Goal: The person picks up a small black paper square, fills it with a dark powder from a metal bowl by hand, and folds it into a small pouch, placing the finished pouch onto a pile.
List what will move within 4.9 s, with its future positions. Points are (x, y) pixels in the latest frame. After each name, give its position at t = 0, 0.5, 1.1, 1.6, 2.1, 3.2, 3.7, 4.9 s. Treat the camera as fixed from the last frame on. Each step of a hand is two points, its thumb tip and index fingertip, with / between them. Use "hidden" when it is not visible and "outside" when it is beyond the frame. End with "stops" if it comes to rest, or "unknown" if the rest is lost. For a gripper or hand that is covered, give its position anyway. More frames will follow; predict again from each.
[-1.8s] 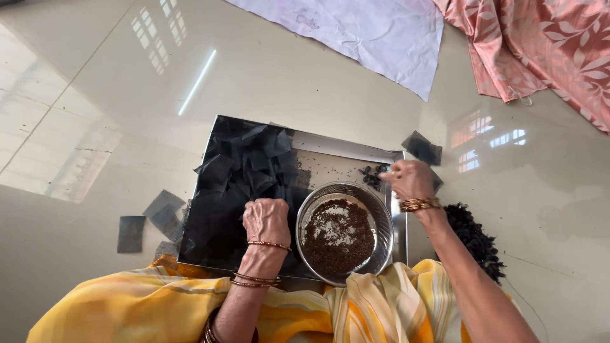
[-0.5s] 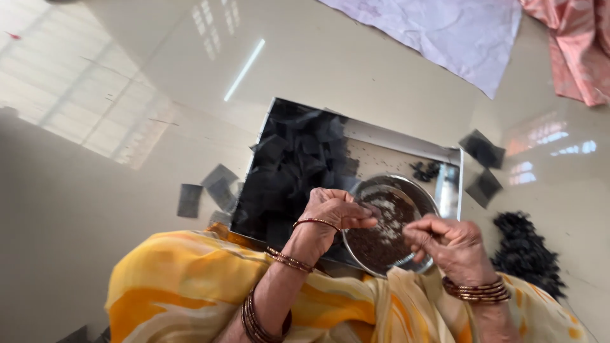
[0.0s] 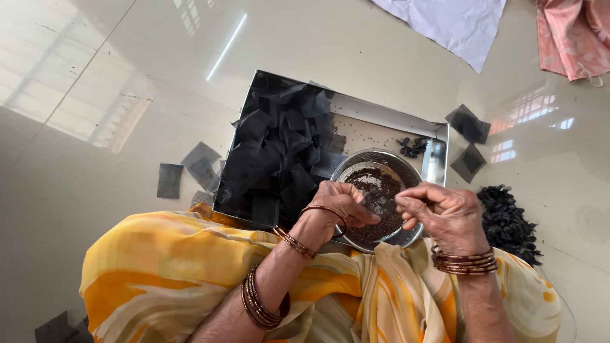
left hand: (375, 217)/(356, 204) (378, 220)/(352, 210) (370, 209)/(372, 203) (376, 215)/(377, 212) (370, 217)/(379, 211) (365, 207)/(378, 203) (369, 205)/(373, 204) (360, 198)/(367, 194)
right hand: (400, 201)/(396, 198) (402, 204)/(399, 202) (402, 201)/(398, 196) (380, 213)/(375, 208) (386, 228)/(375, 211) (407, 201)/(405, 202) (388, 204)/(387, 205) (395, 217)/(386, 200)

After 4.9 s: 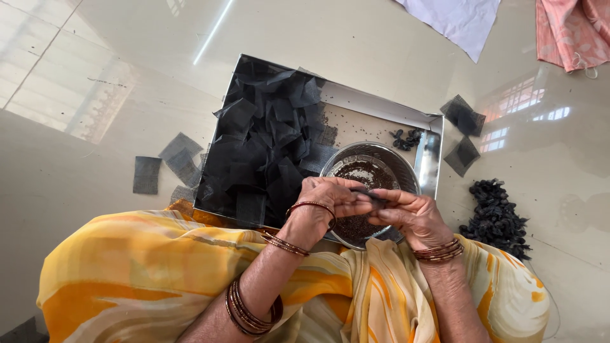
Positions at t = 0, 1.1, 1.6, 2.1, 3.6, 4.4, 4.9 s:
small black mesh square: (368, 195) (366, 200) (366, 202) (365, 205) (391, 232) (403, 247) (406, 246)
left hand: (350, 191)/(358, 187) (361, 204)/(359, 199) (358, 198)/(347, 199) (365, 198)/(365, 195) (384, 235)/(381, 234) (390, 257)/(388, 255) (399, 250)/(397, 253)
right hand: (386, 211)/(377, 194) (371, 205)/(363, 197) (357, 214)/(362, 207) (368, 205)/(361, 200) (397, 254)/(388, 231) (412, 259)/(407, 242) (411, 261)/(409, 238)

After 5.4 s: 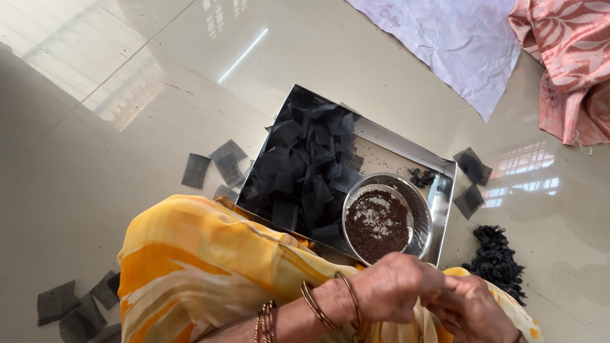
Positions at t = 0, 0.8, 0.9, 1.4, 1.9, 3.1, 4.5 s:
left hand: (416, 306)/(444, 294) (418, 276)/(414, 267) (416, 281)/(412, 270) (419, 314)/(429, 298) (410, 297)/(412, 286) (412, 320)/(414, 301) (337, 201)/(341, 195)
right hand: (429, 303)/(423, 294) (419, 291)/(419, 274) (422, 295)/(418, 273) (438, 304)/(432, 300) (420, 313)/(415, 307) (411, 298)/(402, 302) (438, 192)/(438, 197)

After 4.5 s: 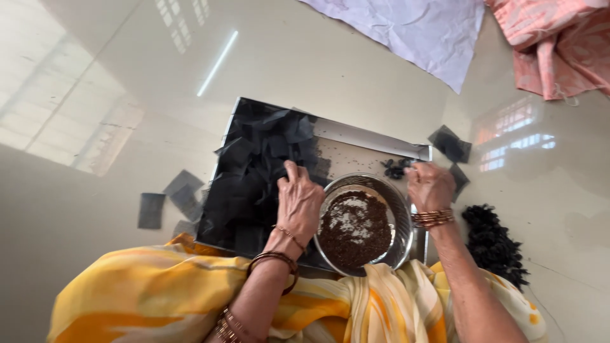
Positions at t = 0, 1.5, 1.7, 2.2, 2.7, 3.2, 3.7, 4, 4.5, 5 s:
small black mesh square: hidden (343, 207) (356, 217) (353, 226) (358, 227) (362, 229) (357, 233) (359, 231) stops
left hand: (305, 204)/(308, 196) (333, 201)/(333, 199) (345, 216)/(348, 213) (349, 226)/(356, 225) (350, 227)/(358, 224) (351, 226)/(356, 223) (350, 223)/(351, 223) stops
right hand: (410, 168)/(412, 174) (358, 231)/(355, 227) (373, 220)/(365, 215) (370, 234)/(354, 220) (373, 221)/(365, 213) (370, 223)/(366, 221) (367, 226)/(364, 223) (370, 228)/(364, 221) (373, 227)/(366, 222) (381, 226)/(371, 219)

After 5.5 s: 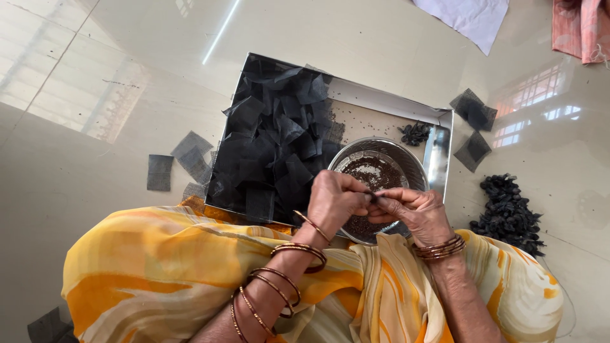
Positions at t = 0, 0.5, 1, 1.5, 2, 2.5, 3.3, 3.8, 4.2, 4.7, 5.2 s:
small black mesh square: (373, 197) (374, 203) hidden hidden hidden (376, 210) (396, 211) (394, 228) (401, 230) (409, 233) hidden
left hand: (367, 195)/(368, 191) (369, 207)/(367, 202) (373, 213)/(363, 206) (372, 211)/(363, 198) (363, 199)/(360, 196) (372, 199)/(376, 194) (392, 203)/(387, 202) (388, 230)/(387, 223) (392, 234)/(397, 232) (395, 234)/(392, 235) (387, 244)/(395, 242)
right hand: (383, 202)/(377, 194) (380, 207)/(373, 198) (377, 216)/(372, 205) (371, 216)/(369, 205) (363, 222)/(361, 211) (381, 212)/(377, 205) (399, 223)/(393, 205) (421, 247)/(397, 220) (413, 235)/(411, 230) (407, 240)/(403, 223) (412, 239)/(408, 237)

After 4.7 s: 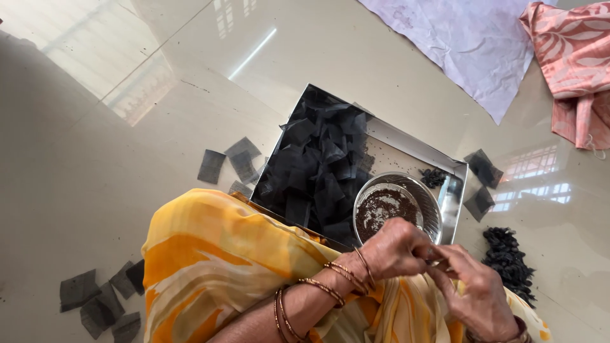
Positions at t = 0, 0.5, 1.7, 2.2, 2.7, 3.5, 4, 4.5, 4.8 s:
small black mesh square: (434, 262) hidden hidden (419, 280) (421, 283) (425, 286) (420, 297) (418, 286) (422, 300)
left hand: (422, 260)/(420, 261) (414, 268)/(423, 267) (428, 285)/(437, 273) (416, 281)/(421, 280) (421, 285)/(430, 279) (420, 289)/(422, 289) (413, 302)/(418, 298) (416, 276)/(413, 276) (418, 287)/(424, 289)
right hand: (429, 270)/(426, 254) (430, 270)/(426, 269) (442, 267)/(436, 279) (446, 296)/(434, 269) (432, 283)/(428, 283) (440, 306)/(434, 274) (436, 310)/(430, 294) (423, 285)/(426, 288) (441, 314)/(435, 296)

